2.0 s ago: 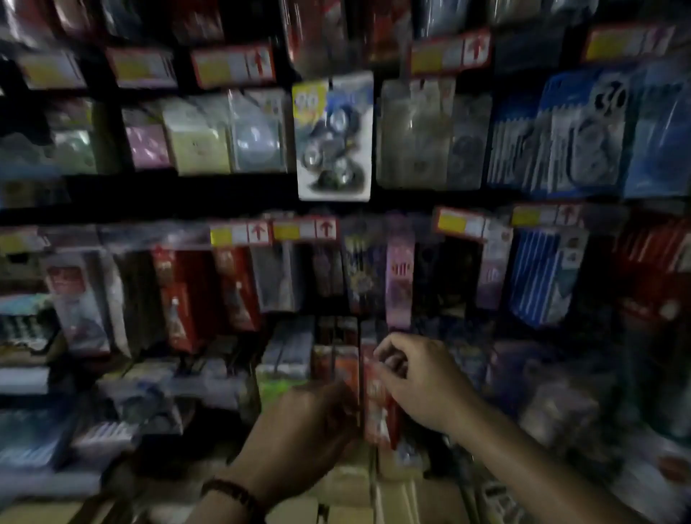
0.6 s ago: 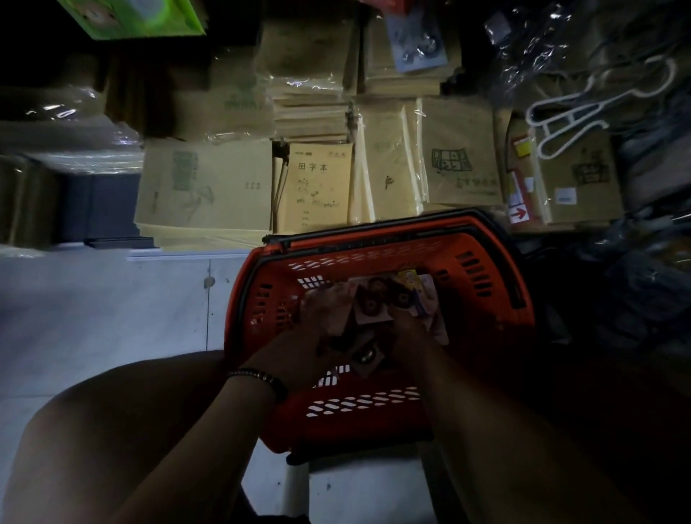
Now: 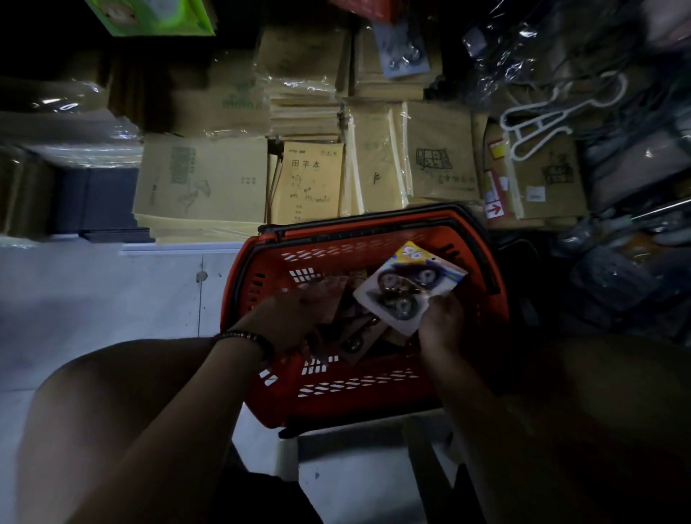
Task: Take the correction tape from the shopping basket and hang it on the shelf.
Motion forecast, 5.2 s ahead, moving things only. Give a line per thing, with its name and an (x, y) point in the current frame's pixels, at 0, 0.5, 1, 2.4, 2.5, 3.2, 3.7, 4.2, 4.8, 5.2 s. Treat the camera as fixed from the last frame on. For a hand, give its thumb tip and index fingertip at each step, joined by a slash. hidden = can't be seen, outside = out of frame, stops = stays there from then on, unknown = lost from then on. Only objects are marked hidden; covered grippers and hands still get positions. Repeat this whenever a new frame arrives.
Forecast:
correction tape pack with yellow 96 label: (408, 287) (314, 282) (306, 268) (282, 162) (266, 133) hidden hidden hidden hidden hidden
correction tape pack with yellow 96 label: hidden hidden hidden (478, 287) (504, 259) hidden hidden hidden hidden hidden
left hand: (332, 300)/(334, 295) (299, 298)/(293, 272) (286, 269)/(285, 245) (309, 261)/(287, 232) (350, 282)/(264, 216) unknown
right hand: (434, 292)/(432, 287) (373, 298)/(371, 313) (365, 304)/(370, 309) outside/(651, 139) unknown

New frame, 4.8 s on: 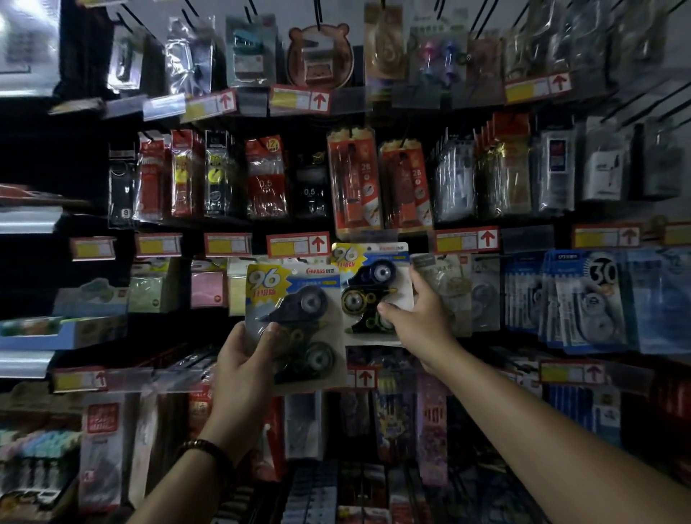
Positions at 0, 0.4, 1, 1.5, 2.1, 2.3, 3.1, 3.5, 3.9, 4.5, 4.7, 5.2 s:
correction tape pack with yellow 96 label: (296, 327) (300, 324) (313, 326) (359, 322) (364, 303) (366, 298) (363, 286) stops
correction tape pack with yellow 96 label: (373, 295) (375, 293) (380, 295) (375, 261) hidden hidden hidden hidden hidden hidden hidden hidden
left hand: (274, 325)/(280, 318) (277, 323)/(283, 316) (292, 321)/(298, 314) (344, 314)/(324, 286) (355, 301)/(331, 268) (356, 293)/(331, 260) (360, 348)/(351, 331) outside outside outside outside outside
right hand: (382, 302)/(411, 262) (386, 293)/(403, 267) (390, 301)/(405, 289) (376, 322)/(392, 283) (390, 302)/(413, 262) (389, 295)/(411, 259) (411, 341)/(415, 334) outside outside outside outside outside

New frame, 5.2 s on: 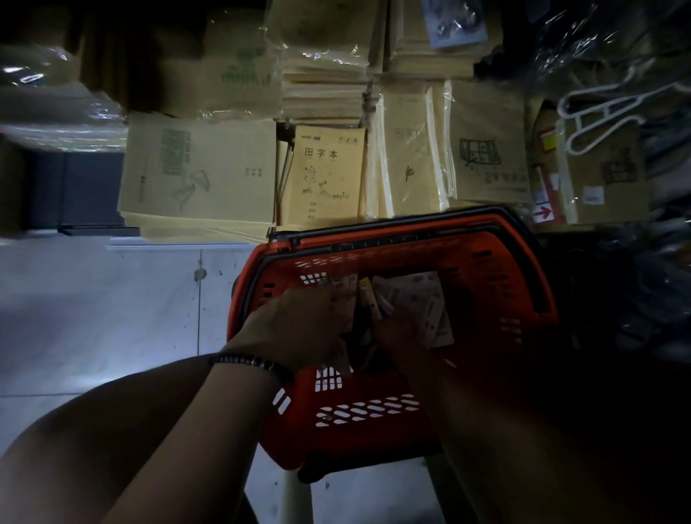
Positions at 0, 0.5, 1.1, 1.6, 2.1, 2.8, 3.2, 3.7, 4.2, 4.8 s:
correction tape pack with yellow 96 label: hidden (400, 314) (405, 309) (383, 287) hidden hidden hidden hidden hidden hidden
correction tape pack with yellow 96 label: hidden (442, 343) (489, 313) (502, 319) (632, 361) hidden hidden hidden hidden hidden
left hand: (348, 311)/(347, 294) (362, 329)/(354, 290) (370, 320)/(371, 292) (372, 304)/(362, 260) (457, 389)/(378, 268) unknown
right hand: (373, 315)/(376, 308) (434, 312)/(424, 275) (506, 268)/(485, 262) (535, 232)/(509, 244) (624, 326)/(656, 127) unknown

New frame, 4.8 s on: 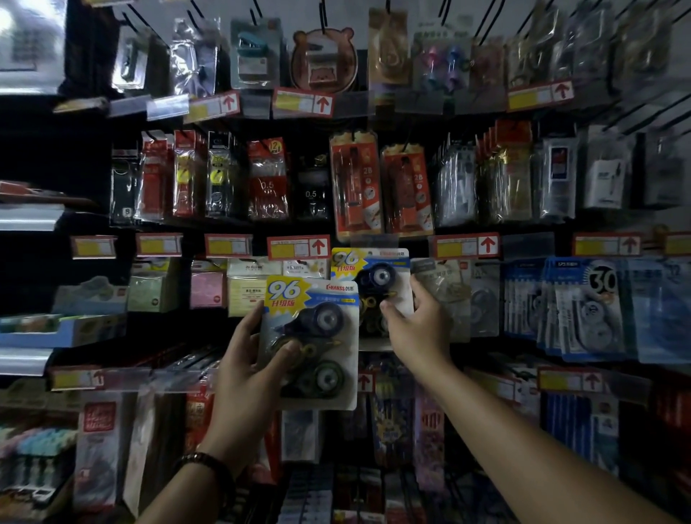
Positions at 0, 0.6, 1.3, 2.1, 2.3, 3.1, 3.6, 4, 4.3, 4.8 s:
correction tape pack with yellow 96 label: (309, 344) (312, 340) (315, 340) (368, 315) (373, 303) (375, 303) (380, 299) hidden hidden hidden
correction tape pack with yellow 96 label: (374, 296) (375, 297) (376, 298) (376, 257) hidden hidden hidden hidden hidden hidden
left hand: (292, 345)/(267, 301) (296, 341)/(272, 298) (300, 340)/(274, 296) (359, 318)/(328, 276) (366, 304)/(337, 260) (356, 325)/(337, 285) outside outside unknown
right hand: (385, 301)/(393, 275) (387, 301)/(388, 288) (386, 301)/(394, 295) (384, 320)/(404, 279) (387, 310)/(411, 270) (394, 320)/(403, 294) outside outside outside outside

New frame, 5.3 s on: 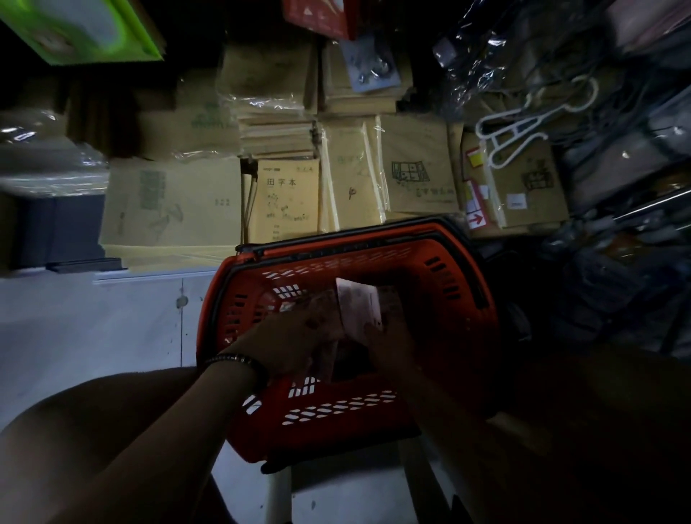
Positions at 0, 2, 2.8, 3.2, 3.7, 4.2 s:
correction tape pack with yellow 96 label: (360, 311) (310, 284) (202, 325) (211, 284) hidden hidden
correction tape pack with yellow 96 label: hidden (380, 316) (545, 419) hidden hidden hidden
left hand: (324, 336)/(336, 305) (309, 287)/(300, 259) (179, 349)/(159, 297) (259, 447)/(214, 312) unknown
right hand: (365, 322)/(373, 315) (395, 320)/(391, 323) (558, 321)/(590, 337) unknown

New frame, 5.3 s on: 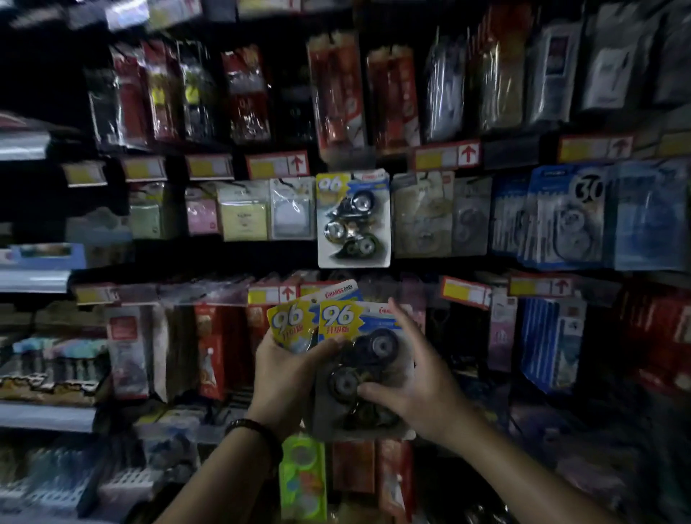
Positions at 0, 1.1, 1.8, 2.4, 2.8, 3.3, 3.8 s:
correction tape pack with yellow 96 label: (302, 330) (265, 265) (304, 262) (342, 233) (349, 215) stops
correction tape pack with yellow 96 label: (365, 370) (351, 215) (353, 210) (351, 171) hidden hidden hidden
left hand: (342, 344)/(325, 326) (261, 243)/(243, 231) (290, 233)/(274, 220) (327, 219)/(303, 191) (339, 216)/(310, 180) (339, 218)/(328, 191) (339, 224)/(321, 197)
right hand: (364, 395)/(386, 308) (348, 220)/(378, 175) (341, 224)/(367, 190) (355, 228)/(380, 189) (362, 208)/(380, 179) (365, 206)/(381, 194) (363, 223)/(378, 210)

